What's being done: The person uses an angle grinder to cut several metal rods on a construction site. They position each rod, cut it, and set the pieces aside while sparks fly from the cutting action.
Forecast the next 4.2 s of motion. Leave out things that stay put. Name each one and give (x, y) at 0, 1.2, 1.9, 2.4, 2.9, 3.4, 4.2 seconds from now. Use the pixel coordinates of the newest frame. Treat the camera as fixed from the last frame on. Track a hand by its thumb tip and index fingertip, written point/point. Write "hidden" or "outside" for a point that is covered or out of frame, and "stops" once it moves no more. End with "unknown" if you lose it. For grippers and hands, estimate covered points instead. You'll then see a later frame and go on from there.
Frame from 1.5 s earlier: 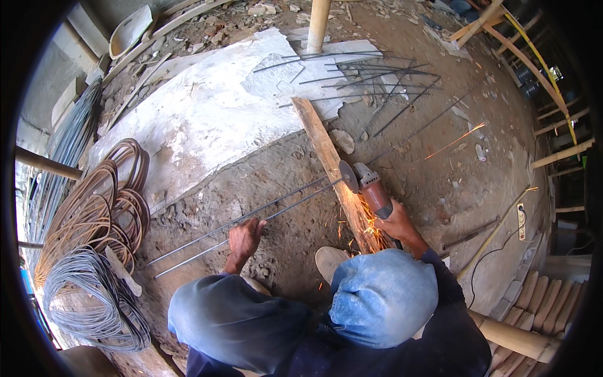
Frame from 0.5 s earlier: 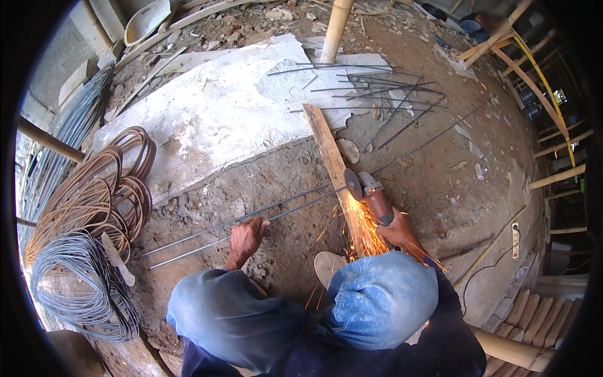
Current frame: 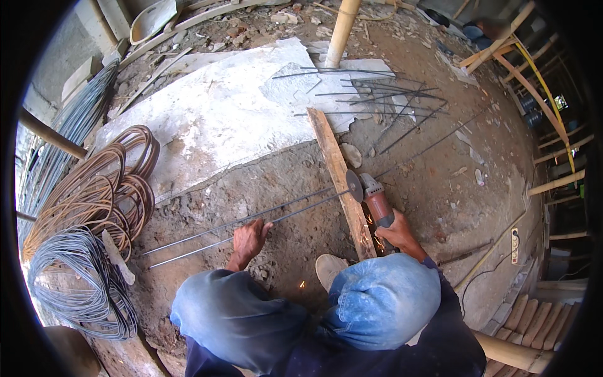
angle grinder: (376, 200) (439, 218) (453, 237) (459, 273) (457, 277) (446, 258) (412, 235)
thin steel rods: (296, 202) (295, 192) (357, 123) (408, 118) (405, 147) (343, 154) (295, 189)
left hand: (271, 224)/(259, 227) (162, 220)/(188, 217) (380, 58)/(369, 93) (404, 135)/(400, 133) (392, 154)/(387, 153) (266, 179)/(257, 186) (213, 236)/(203, 240)
right hand: (377, 230)/(381, 218) (424, 246)/(423, 241) (433, 264)/(433, 258) (438, 291)/(441, 285) (437, 294)/(437, 292) (430, 279)/(430, 276) (400, 264)/(403, 255)

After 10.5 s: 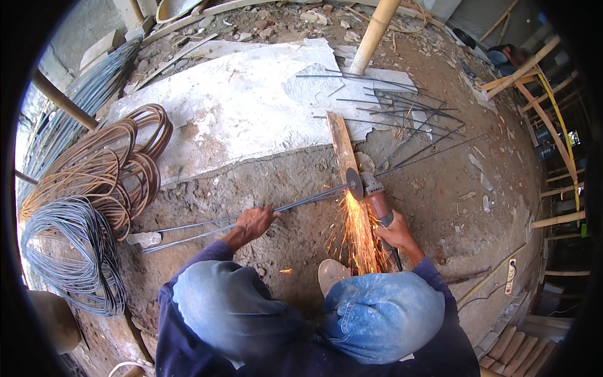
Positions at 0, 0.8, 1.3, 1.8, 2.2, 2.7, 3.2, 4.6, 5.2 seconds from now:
angle grinder: (376, 200) (377, 199) (377, 200) (377, 198) (376, 198) (376, 200) (377, 199) (411, 219) (378, 205)
right hand: (376, 230)/(381, 218) (376, 228)/(381, 217) (377, 229)/(381, 218) (377, 228)/(381, 217) (376, 228)/(380, 216) (378, 228)/(380, 216) (376, 228)/(380, 217) (401, 248)/(403, 241) (378, 235)/(383, 224)

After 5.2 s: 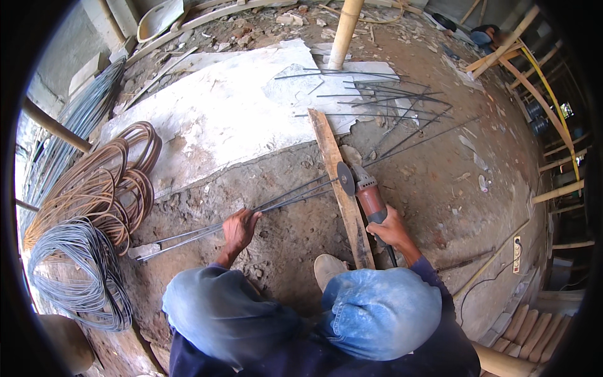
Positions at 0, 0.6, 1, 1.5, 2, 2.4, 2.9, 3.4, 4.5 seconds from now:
angle grinder: (367, 195) (364, 194) (364, 193) (365, 192) (365, 192) (368, 193) (416, 204) (430, 212) (460, 138)
thin steel rods: (301, 192) (299, 193) (297, 192) (298, 193) (298, 193) (300, 192) (321, 181) (312, 183) (303, 198)
left hand: (260, 215)/(250, 219) (261, 215)/(252, 218) (261, 214)/(252, 218) (262, 213)/(253, 217) (262, 213)/(253, 217) (263, 212)/(252, 218) (256, 208)/(244, 216) (260, 208)/(247, 216) (197, 227)/(169, 238)
right hand: (371, 225)/(375, 214) (368, 223)/(373, 212) (368, 222)/(372, 209) (368, 221)/(372, 208) (368, 220)/(372, 208) (369, 222)/(372, 215) (404, 225)/(400, 224) (418, 229)/(411, 229) (440, 156)/(437, 150)

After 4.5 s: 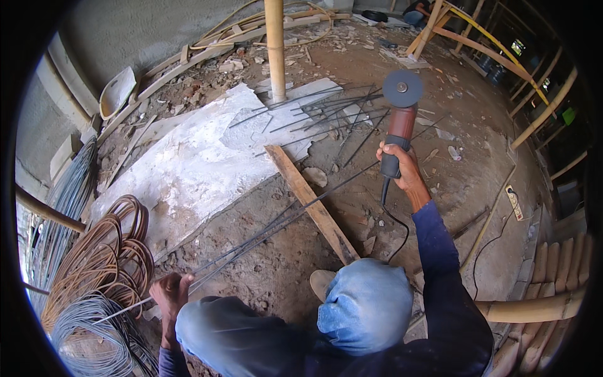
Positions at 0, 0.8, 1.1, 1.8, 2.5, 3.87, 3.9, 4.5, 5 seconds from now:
angle grinder: (400, 123) (393, 132) (396, 116) (389, 94) (473, 110) (405, 177) (403, 179) (383, 194) (384, 193)
thin steel rods: (278, 226) (262, 240) (248, 223) (193, 154) (137, 187) (249, 244) (251, 242) (251, 236) (251, 231)
left hand: (194, 274)/(174, 289) (197, 283)/(184, 299) (196, 269)/(189, 290) (178, 208)/(186, 238) (81, 171)/(100, 177) (168, 275)/(177, 271) (169, 274)/(178, 271) (189, 255)/(178, 261) (193, 259)/(186, 256)
right hand: (387, 146)/(384, 142) (380, 146)/(377, 140) (378, 127)/(375, 125) (369, 87)/(366, 88) (458, 125)/(453, 113) (401, 206)/(399, 200) (398, 208)/(396, 203) (377, 224)/(376, 219) (378, 223)/(376, 219)

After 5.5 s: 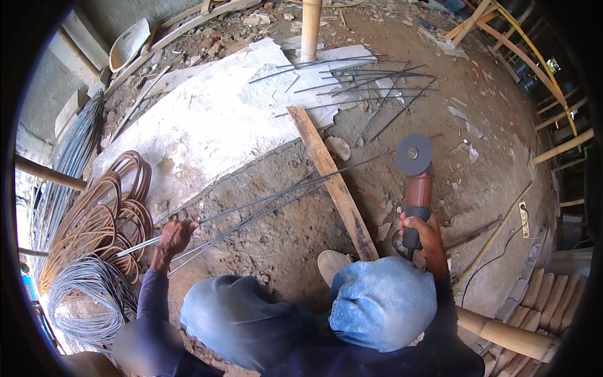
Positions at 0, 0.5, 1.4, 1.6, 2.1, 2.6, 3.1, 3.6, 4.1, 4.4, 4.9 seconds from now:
angle grinder: (417, 188) (389, 197) (363, 197) (362, 197) (362, 196) (363, 194) stops
thin steel rods: (269, 198) (280, 205) stops
left hand: (196, 226)/(188, 231) (210, 240)/(196, 250) (217, 245)/(204, 254) (217, 245)/(204, 255) (218, 246)/(206, 256) (220, 245)/(206, 257) stops
right hand: (407, 220)/(405, 214) (385, 228)/(388, 217) (367, 228)/(375, 209) (367, 227)/(374, 208) (367, 227)/(373, 208) (368, 225)/(374, 207) (369, 223)/(374, 206) (368, 221)/(377, 204) (363, 221)/(378, 198) (366, 222)/(379, 198) (368, 219)/(374, 201)

